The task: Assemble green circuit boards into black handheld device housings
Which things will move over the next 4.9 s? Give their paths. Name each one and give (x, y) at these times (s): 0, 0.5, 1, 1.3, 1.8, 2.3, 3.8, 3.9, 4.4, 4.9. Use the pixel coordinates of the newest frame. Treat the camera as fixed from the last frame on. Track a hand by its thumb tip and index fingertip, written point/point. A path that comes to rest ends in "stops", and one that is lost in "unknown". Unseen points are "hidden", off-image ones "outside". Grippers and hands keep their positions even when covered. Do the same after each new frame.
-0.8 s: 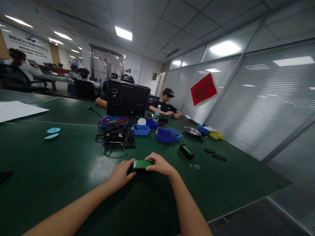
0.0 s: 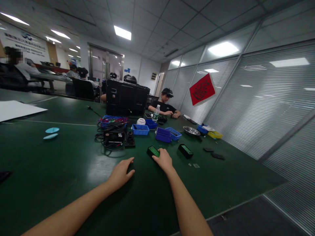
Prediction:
black handheld device housing: (154, 154) (151, 155) (149, 156) (152, 154) (147, 156) (146, 160) (107, 162) (102, 161) (65, 154) (60, 153)
left hand: (132, 171)/(134, 159) (133, 171)/(135, 159) (132, 172)/(135, 161) (133, 172)/(135, 161) (133, 172)/(135, 161) (133, 171)/(134, 159) (110, 169)/(111, 155) (105, 168)/(106, 154) (73, 156)/(62, 147) (61, 157)/(48, 147)
right hand: (153, 156)/(158, 152) (151, 159)/(154, 153) (151, 161)/(153, 151) (153, 159)/(154, 149) (146, 156)/(148, 153) (148, 155)/(147, 154) (146, 157)/(146, 156) stops

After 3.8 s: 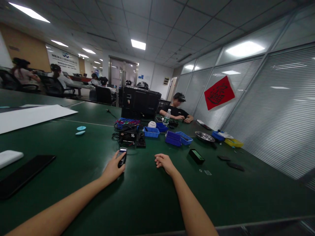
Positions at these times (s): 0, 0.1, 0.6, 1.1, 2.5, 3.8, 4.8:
black handheld device housing: (122, 158) (118, 157) (91, 148) (87, 147) (118, 157) (168, 153) (169, 154)
left hand: (124, 164)/(125, 152) (120, 163)/(121, 151) (96, 150)/(88, 142) (87, 150)/(79, 141) (120, 161)/(115, 151) (144, 175)/(148, 168) (143, 175)/(143, 178)
right hand: (156, 158)/(155, 157) (156, 158)/(155, 157) (156, 158)/(155, 157) (157, 158)/(155, 157) (156, 159)/(154, 155) (167, 155)/(171, 149) (167, 157)/(172, 152)

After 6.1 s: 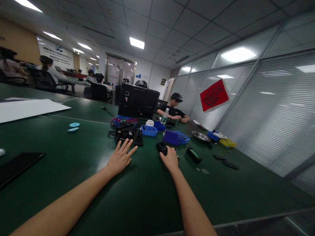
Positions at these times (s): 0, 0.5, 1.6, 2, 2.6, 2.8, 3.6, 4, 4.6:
black handheld device housing: (162, 149) (160, 155) (159, 154) (158, 158) (158, 158) (158, 158) (158, 158) (145, 168) (142, 162)
green circuit board: hidden (172, 152) (174, 153) (173, 154) (166, 154) (165, 154) (160, 153) (150, 159) (153, 148)
left hand: (132, 159)/(138, 147) (130, 160)/(130, 155) (130, 160)/(131, 156) (130, 160)/(131, 156) (130, 160)/(131, 156) (130, 160)/(131, 156) (131, 160)/(131, 155) (136, 174)/(140, 156) (135, 167)/(136, 157)
right hand: (162, 152)/(166, 146) (174, 148)/(175, 149) (162, 154)/(162, 155) (176, 150)/(176, 153) (173, 149)/(174, 153) (167, 152)/(169, 157) (160, 157)/(161, 150) (153, 164)/(151, 155) (156, 154)/(155, 147)

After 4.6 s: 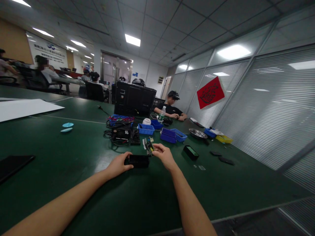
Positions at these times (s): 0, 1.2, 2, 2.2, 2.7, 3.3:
black handheld device housing: (138, 161) (138, 162) (134, 163) (136, 164) (133, 160) (126, 155)
green circuit board: (149, 146) (140, 158) (132, 161) (134, 163) hidden hidden
left hand: (131, 167)/(132, 156) (132, 168)/(134, 156) (136, 166)/(135, 154) (136, 169)/(137, 156) (130, 158)/(130, 154) (126, 153)/(124, 151)
right hand: (153, 152)/(152, 146) (142, 163)/(142, 155) (139, 161)/(138, 156) (139, 160)/(138, 157) (140, 159)/(139, 156) (147, 156)/(146, 154)

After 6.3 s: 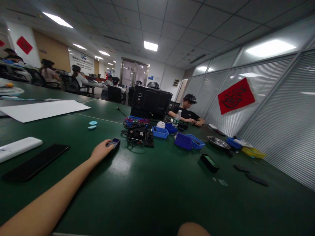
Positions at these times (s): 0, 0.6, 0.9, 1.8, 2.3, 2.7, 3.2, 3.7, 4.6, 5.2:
black handheld device housing: (113, 146) (123, 153) (131, 155) (165, 153) (181, 155) (181, 155) (186, 156) (189, 154) (174, 157) (172, 159)
left hand: (112, 145)/(111, 141) (124, 152)/(123, 146) (131, 155)/(129, 149) (145, 163)/(148, 159) (146, 164)/(148, 162) (145, 164)/(148, 163) stops

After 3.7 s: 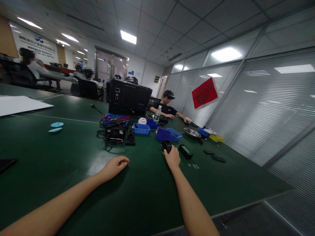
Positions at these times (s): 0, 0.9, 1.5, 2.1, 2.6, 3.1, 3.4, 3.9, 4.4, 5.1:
black handheld device housing: (167, 147) (153, 152) (151, 154) (151, 156) (151, 156) (151, 156) (151, 156) (151, 156) (150, 159) (150, 159)
green circuit board: (162, 149) (162, 149) (162, 149) (165, 149) (165, 150) (166, 150) (167, 150) (153, 151) (156, 152) (152, 152)
left hand: (127, 164)/(129, 163) (127, 164)/(130, 163) (127, 164)/(129, 164) (127, 164)/(129, 163) (127, 164)/(130, 163) (127, 164)/(129, 163) (127, 164)/(130, 163) (130, 163)/(131, 154) (146, 162)/(146, 148) (145, 162)/(144, 148)
right hand: (167, 149)/(172, 145) (154, 153)/(157, 148) (155, 154)/(156, 150) (166, 149)/(168, 148) (170, 150)/(170, 152) (169, 150)/(169, 150) (168, 150)/(171, 151) (156, 155)/(155, 149) (159, 157)/(159, 151) (157, 158)/(155, 151)

